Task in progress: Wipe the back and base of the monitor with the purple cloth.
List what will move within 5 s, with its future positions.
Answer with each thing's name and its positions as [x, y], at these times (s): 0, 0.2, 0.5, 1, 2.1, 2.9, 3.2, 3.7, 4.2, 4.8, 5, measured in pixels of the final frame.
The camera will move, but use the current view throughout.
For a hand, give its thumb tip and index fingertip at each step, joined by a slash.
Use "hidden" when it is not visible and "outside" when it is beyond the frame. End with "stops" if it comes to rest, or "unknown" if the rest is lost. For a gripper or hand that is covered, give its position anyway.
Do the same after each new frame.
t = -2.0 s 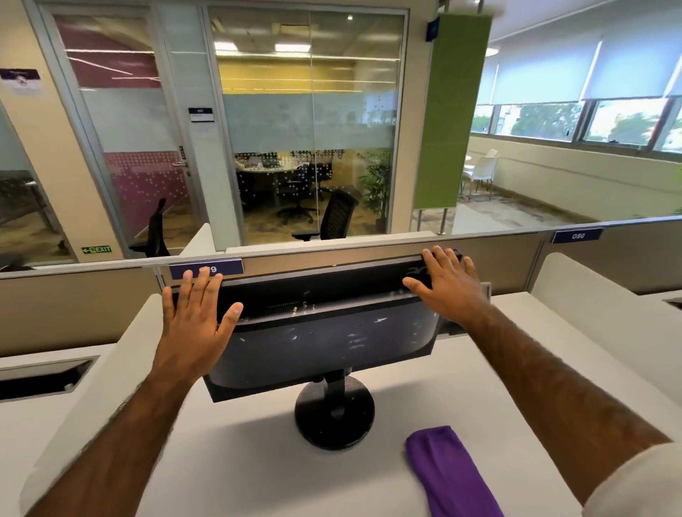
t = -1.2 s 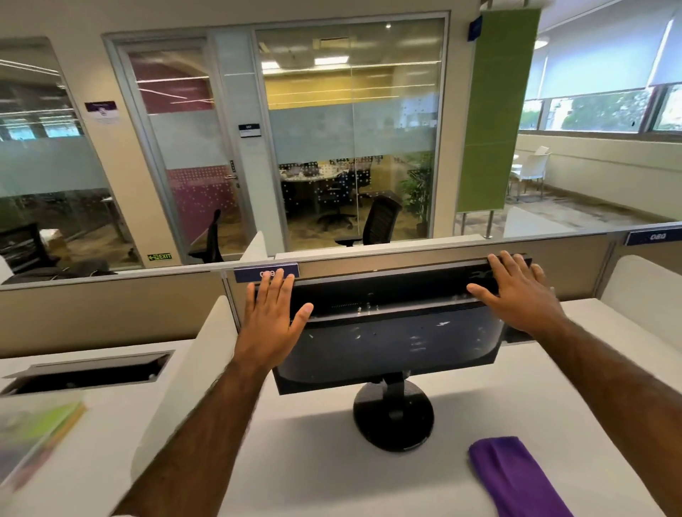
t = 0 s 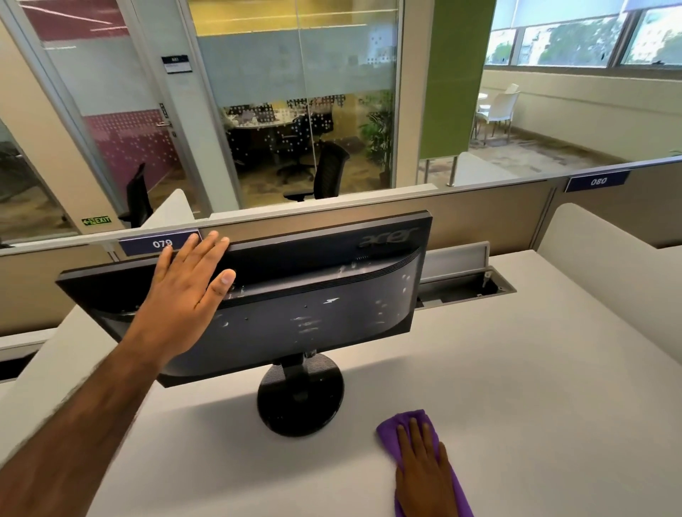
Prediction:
purple cloth: [424, 469] [426, 459] [421, 395] [384, 268] [278, 306] [181, 327] [116, 338] [181, 328] [52, 360] [48, 343] [74, 334]
left hand: [225, 270]/[224, 238] [229, 268]/[232, 237] [223, 267]/[234, 239] [213, 269]/[224, 238] [95, 263]/[119, 232] outside/[66, 274] outside/[65, 277] [4, 300]/[71, 274] outside/[68, 277] outside/[68, 278] outside/[76, 291]
right hand: [411, 476]/[402, 443] [414, 487]/[416, 432] [432, 352]/[421, 354] [383, 263]/[407, 240] [300, 301]/[310, 267] [234, 309]/[245, 279] [172, 332]/[171, 294] [240, 316]/[244, 280] [120, 373]/[94, 335] [131, 342]/[119, 304] [166, 351]/[122, 311]

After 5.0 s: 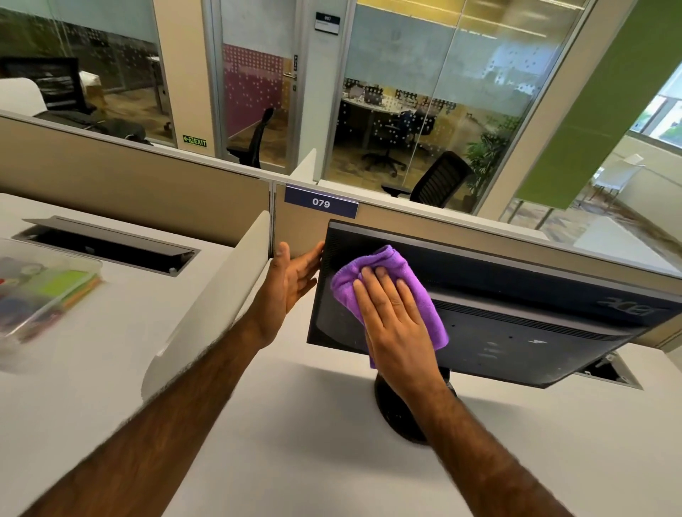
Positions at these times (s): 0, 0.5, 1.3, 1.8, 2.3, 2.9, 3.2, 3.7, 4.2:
purple cloth: [388, 301] [385, 296] [396, 302] [396, 304] [367, 322] [412, 315] [371, 325] [388, 304] [376, 337]
left hand: [294, 243]/[324, 241] [286, 258]/[316, 259] [286, 266]/[318, 264] [288, 271]/[318, 267] [288, 276]/[317, 268] [289, 279]/[316, 269] [295, 280]/[319, 267] [287, 280]/[317, 270] [293, 284]/[319, 270]
right hand: [370, 326]/[364, 278] [374, 319]/[346, 287] [389, 320]/[358, 300] [398, 318]/[363, 305] [364, 337]/[333, 318] [407, 322]/[374, 304] [362, 341]/[334, 324] [381, 322]/[350, 299] [367, 356]/[339, 337]

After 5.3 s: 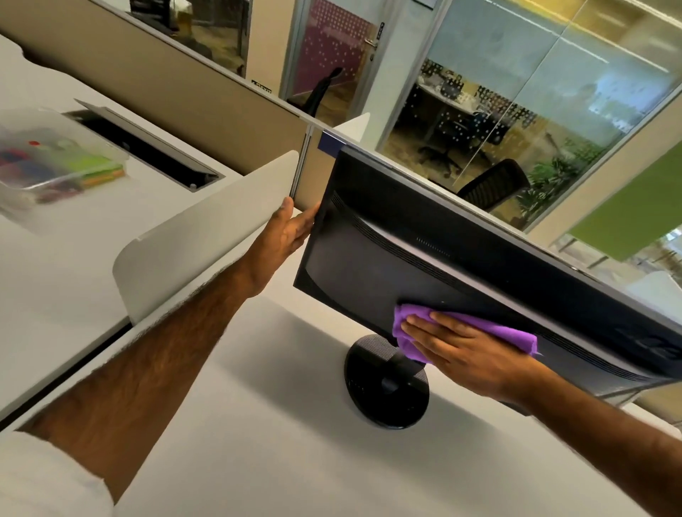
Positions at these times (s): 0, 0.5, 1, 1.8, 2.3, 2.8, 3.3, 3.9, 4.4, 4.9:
purple cloth: [458, 334] [425, 270] [443, 292] [554, 355] [432, 317] [436, 336] [476, 341] [521, 364] [557, 377] [567, 391]
left hand: [293, 204]/[318, 205] [303, 183]/[321, 194] [454, 225]/[447, 195] [492, 243]/[493, 217] [493, 252]/[507, 234] [482, 254]/[503, 232] [483, 262]/[504, 232] [485, 267]/[503, 232] [483, 262]/[503, 233] [643, 326]/[631, 291]
right hand: [443, 336]/[408, 317] [415, 288]/[394, 245] [422, 318]/[429, 255] [527, 352]/[574, 330] [421, 302]/[471, 316] [449, 326]/[478, 353] [474, 318]/[515, 350] [521, 345]/[560, 375] [568, 370]/[607, 390] [580, 382]/[620, 403]

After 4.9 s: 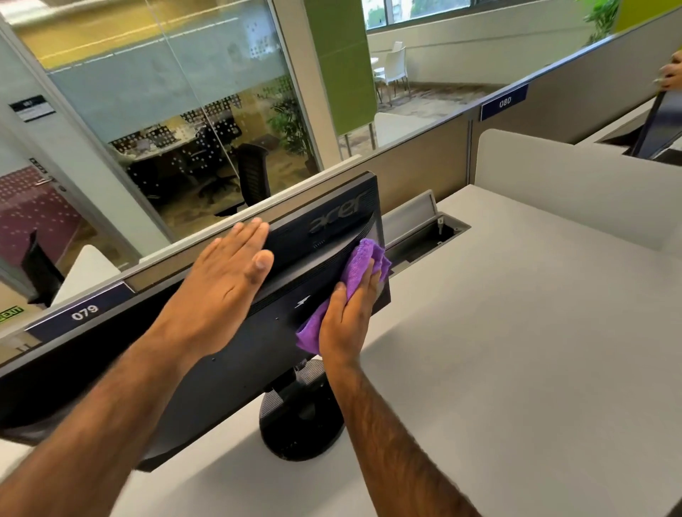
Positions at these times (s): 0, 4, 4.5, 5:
purple cloth: [345, 292] [318, 379] [324, 372] [275, 402]
right hand: [341, 280]/[373, 259] [314, 386]/[314, 349] [322, 376]/[338, 345] [266, 416]/[276, 377]

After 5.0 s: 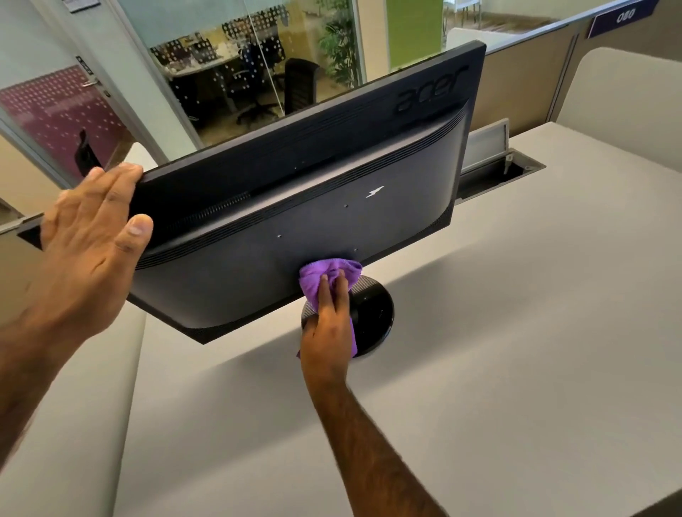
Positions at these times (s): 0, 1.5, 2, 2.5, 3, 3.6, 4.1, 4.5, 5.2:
purple cloth: [329, 295] [357, 288] [349, 290] [355, 336] [352, 340] [392, 303] [398, 333] [341, 372] hidden
left hand: [129, 209]/[132, 155] [107, 332]/[145, 302] [112, 335]/[146, 303] [118, 336]/[147, 305] [123, 344]/[164, 317] [122, 341]/[168, 312] stops
right hand: [318, 308]/[333, 272] [360, 304]/[330, 303] [359, 304]/[319, 298] [365, 358]/[334, 338] [354, 366]/[323, 349] [366, 311]/[358, 289] [378, 344]/[365, 313] [340, 378]/[309, 352] unknown

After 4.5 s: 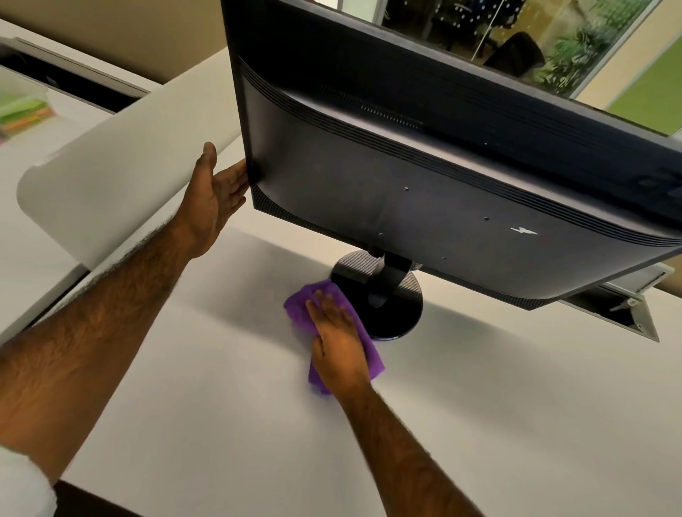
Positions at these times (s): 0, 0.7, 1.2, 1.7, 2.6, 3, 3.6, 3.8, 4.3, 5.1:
purple cloth: [332, 333] hidden hidden [226, 249] [325, 242] [341, 186] [349, 222] [386, 248] [457, 253] [356, 315]

